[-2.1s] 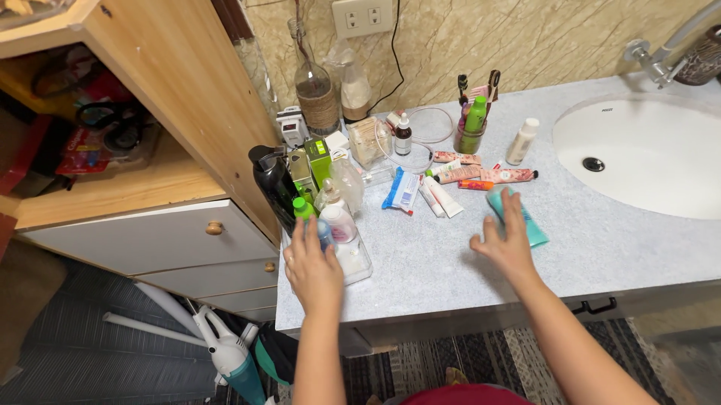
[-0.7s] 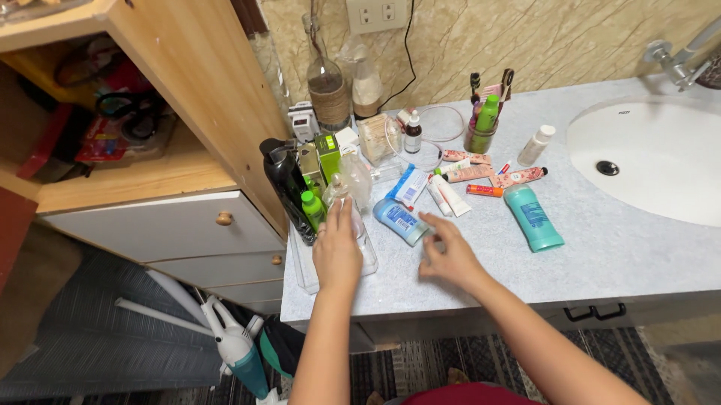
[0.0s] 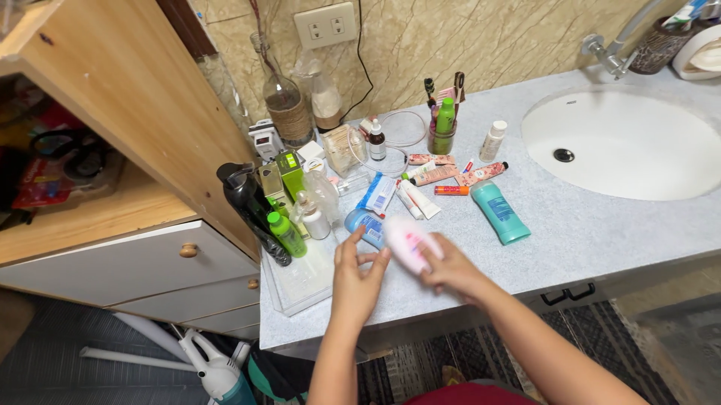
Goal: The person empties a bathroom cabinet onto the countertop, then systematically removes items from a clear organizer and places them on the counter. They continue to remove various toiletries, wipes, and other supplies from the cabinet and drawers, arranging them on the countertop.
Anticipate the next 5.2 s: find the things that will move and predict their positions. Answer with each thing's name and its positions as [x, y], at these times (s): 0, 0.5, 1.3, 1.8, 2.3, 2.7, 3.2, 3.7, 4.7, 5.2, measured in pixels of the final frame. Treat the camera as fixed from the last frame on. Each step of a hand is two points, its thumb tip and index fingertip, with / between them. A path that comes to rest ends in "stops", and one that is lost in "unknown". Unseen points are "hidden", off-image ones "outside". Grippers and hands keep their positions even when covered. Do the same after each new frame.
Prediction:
pink baby lotion bottle: [410, 244] [457, 197] [468, 194] stops
dark green squeeze tube: [274, 247] [274, 247] [250, 233] [410, 216] [450, 200] stops
small lime green bottle: [286, 234] [286, 234] [286, 234] [286, 234] [286, 234] [286, 234] [291, 232] [296, 249] [401, 146] [401, 146]
white bottle with clear plastic wrap: [315, 216] [315, 216] [315, 216] [315, 216] [315, 216] [315, 216] [315, 216] [315, 216] [315, 216] [328, 226]
left hand: [387, 252]/[366, 228] [318, 261]/[293, 247] [279, 240]/[246, 234] [393, 250]/[386, 247] [370, 253]/[368, 248] [305, 259]/[302, 244] [308, 238]/[285, 217] [299, 241]/[266, 238] [334, 239]/[312, 222] [325, 238]/[307, 226]
right hand: [417, 267]/[418, 239] [459, 221]/[481, 186] [384, 251]/[375, 234] [418, 254]/[424, 232] [432, 259]/[421, 266] [418, 351]/[404, 346] [400, 363]/[371, 353] [404, 262]/[391, 253] [412, 224]/[412, 188] [404, 240]/[393, 228]

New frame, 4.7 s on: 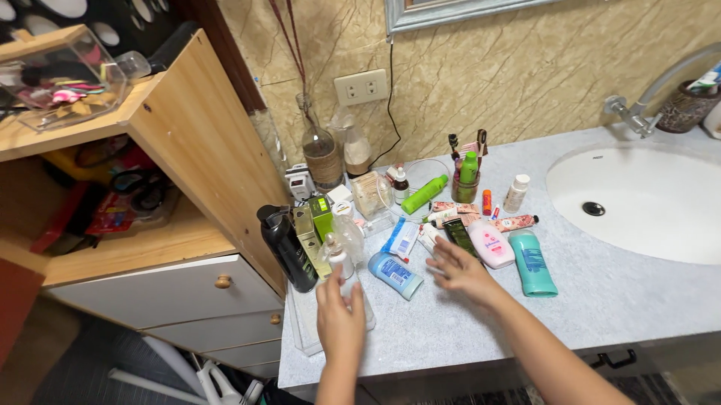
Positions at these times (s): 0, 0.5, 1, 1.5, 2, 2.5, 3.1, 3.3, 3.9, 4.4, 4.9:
white bottle with clear plastic wrap: [340, 259] [351, 275] [409, 309] [437, 235] stops
long lime green box: [322, 218] [322, 218] [322, 218] [322, 218] [322, 218] [337, 220] [419, 265] [497, 236] [539, 198] stops
gold hair dye box: [306, 233] [306, 233] [306, 233] [306, 233] [306, 233] [306, 233] [306, 233] [306, 233] [306, 233] [317, 238] [379, 257]
left hand: [357, 285]/[338, 267] [349, 283]/[334, 270] [384, 296]/[363, 286] [371, 309]/[358, 291] [319, 254]/[306, 238] [350, 223]/[326, 217] [389, 238]/[376, 227] [436, 273]/[415, 243] [427, 293]/[425, 283] [340, 255]/[312, 239] [374, 268]/[345, 248]
right hand: [436, 275]/[437, 239] [426, 291]/[416, 278] [415, 321]/[404, 319] [421, 278]/[418, 248] [428, 296]/[419, 271] [427, 291]/[416, 274] [461, 274]/[443, 265] [542, 263]/[516, 267] [562, 253]/[587, 232] [533, 256]/[533, 240] [451, 292]/[442, 264]

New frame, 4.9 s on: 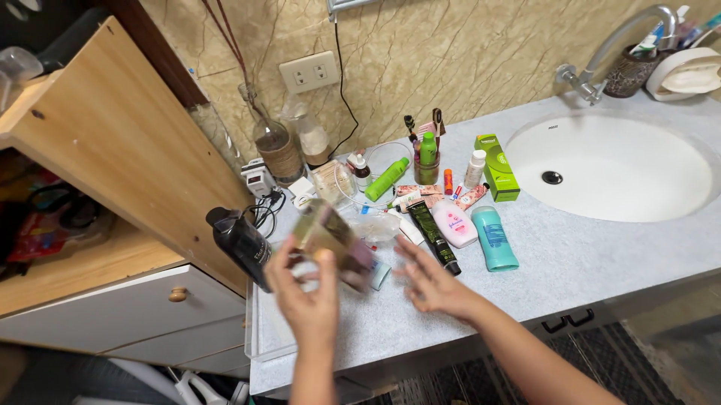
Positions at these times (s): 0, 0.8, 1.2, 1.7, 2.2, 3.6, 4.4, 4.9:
gold hair dye box: [335, 244] [389, 166] stops
large black shampoo bottle: [241, 246] [235, 242] [237, 236] [419, 269] [415, 220] stops
clear plastic organizer tray: [276, 315] [276, 315] [276, 315] [276, 315] [276, 315] [279, 303] [163, 376] outside
left hand: [327, 257]/[294, 240] [271, 258]/[206, 255] [266, 238]/[221, 236] [411, 261]/[391, 240] [312, 302]/[297, 285] [281, 339]/[243, 340] outside [23, 391]/[42, 365]
right hand: [411, 270]/[402, 242] [427, 222]/[446, 188] [415, 273]/[411, 238] [427, 291]/[435, 269] [427, 255]/[436, 220] [334, 318]/[334, 282] [278, 380]/[259, 323] outside/[96, 357]

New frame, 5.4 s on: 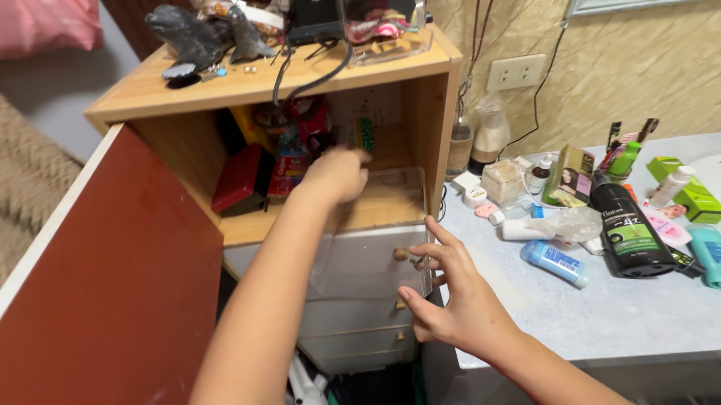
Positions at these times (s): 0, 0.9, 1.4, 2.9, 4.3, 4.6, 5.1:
clear plastic organizer tray: [374, 234] [386, 175] [375, 172] [381, 161] stops
pink wipes packet: [306, 121] [306, 121] [306, 121] [309, 132] [485, 212] stops
black headband with bow: hidden hidden hidden [290, 127] [494, 296] [522, 222] [516, 202]
left hand: [361, 172]/[366, 157] [357, 135]/[341, 135] [343, 145]/[328, 154] [293, 135]/[292, 121] [478, 306]/[489, 277] [455, 286]/[455, 261] [407, 265]/[400, 240]
right hand: [405, 298]/[414, 252] [414, 226]/[427, 209] [404, 234]/[393, 201] [403, 208]/[394, 196] [500, 273]/[480, 267] [551, 228]/[551, 226] [483, 242]/[485, 213]

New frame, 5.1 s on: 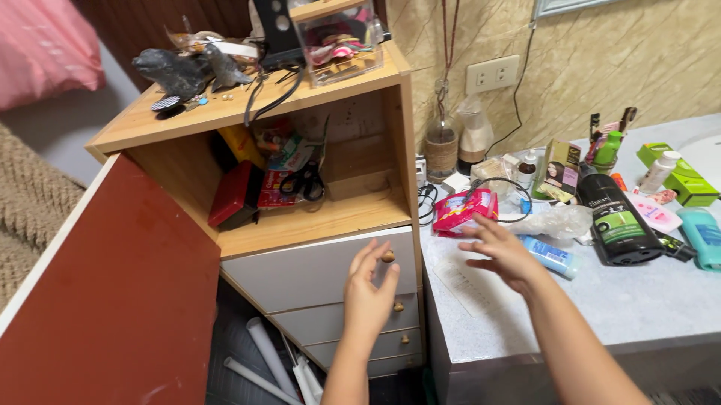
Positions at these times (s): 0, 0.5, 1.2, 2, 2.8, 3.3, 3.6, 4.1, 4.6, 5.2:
black-handled scissors: [304, 180] [304, 180] [301, 224] [511, 283] [487, 201] stops
metal drain strainer in plastic bag: [312, 202] [312, 202] [312, 202] [312, 202] [312, 202] [345, 218] [461, 276] [511, 261] [494, 256] [494, 256]
green and white floss pick bag: [296, 153] [296, 153] [296, 153] [296, 153] [296, 153] [296, 153] [296, 153] [296, 153] [296, 153] [331, 147]
left hand: [394, 265]/[387, 242] [306, 178]/[286, 186] [241, 236]/[245, 228] [487, 299]/[478, 286] [423, 295]/[418, 283] [344, 227]/[335, 221] [454, 300]/[457, 291] [429, 293]/[425, 277] [388, 246]/[378, 225] [345, 181]/[345, 171]
right hand: [474, 242]/[477, 214] [449, 260]/[440, 225] [439, 271]/[423, 253] [508, 283]/[500, 283] [510, 214]/[519, 189] [477, 253]/[475, 225] [470, 275]/[455, 262] [510, 271]/[514, 247] [454, 270]/[447, 249] [460, 261]/[451, 239]

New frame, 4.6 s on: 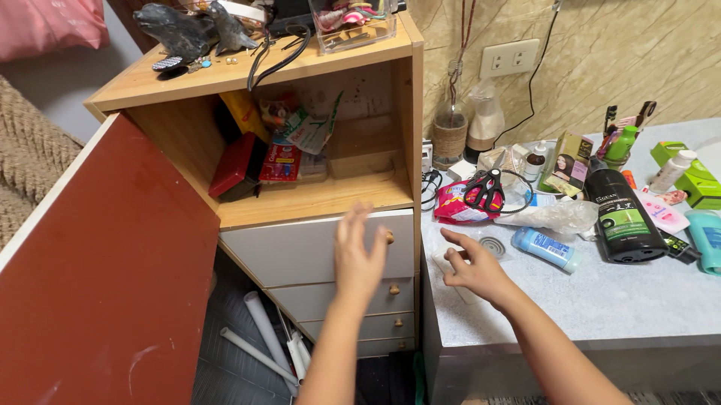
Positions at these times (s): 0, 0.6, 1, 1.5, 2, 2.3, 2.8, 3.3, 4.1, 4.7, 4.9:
green and white floss pick bag: [309, 129] [328, 127] [398, 248] [531, 231] [547, 160] stops
red Colgate toothbrush pack: [282, 161] [282, 161] [282, 161] [282, 161] [282, 161] [282, 161] [282, 161] [277, 152] [295, 173] [359, 259] [415, 295]
left hand: [381, 230]/[372, 208] [341, 163]/[342, 153] [400, 323]/[400, 319] [454, 330]/[458, 322] [453, 317]/[458, 306] [393, 281]/[392, 263] [326, 221]/[307, 205] [282, 174]/[266, 174] [289, 201]/[290, 195] [364, 325]/[344, 307] [435, 371]/[423, 345]
right hand: [447, 257]/[442, 236] [454, 248]/[446, 226] [430, 265]/[420, 231] [545, 242]/[555, 209] [511, 246]/[525, 210] [494, 251]/[499, 215] [467, 249]/[468, 216] [464, 249]/[462, 220] [440, 254]/[433, 227] [381, 278]/[364, 271] [449, 339]/[427, 311]

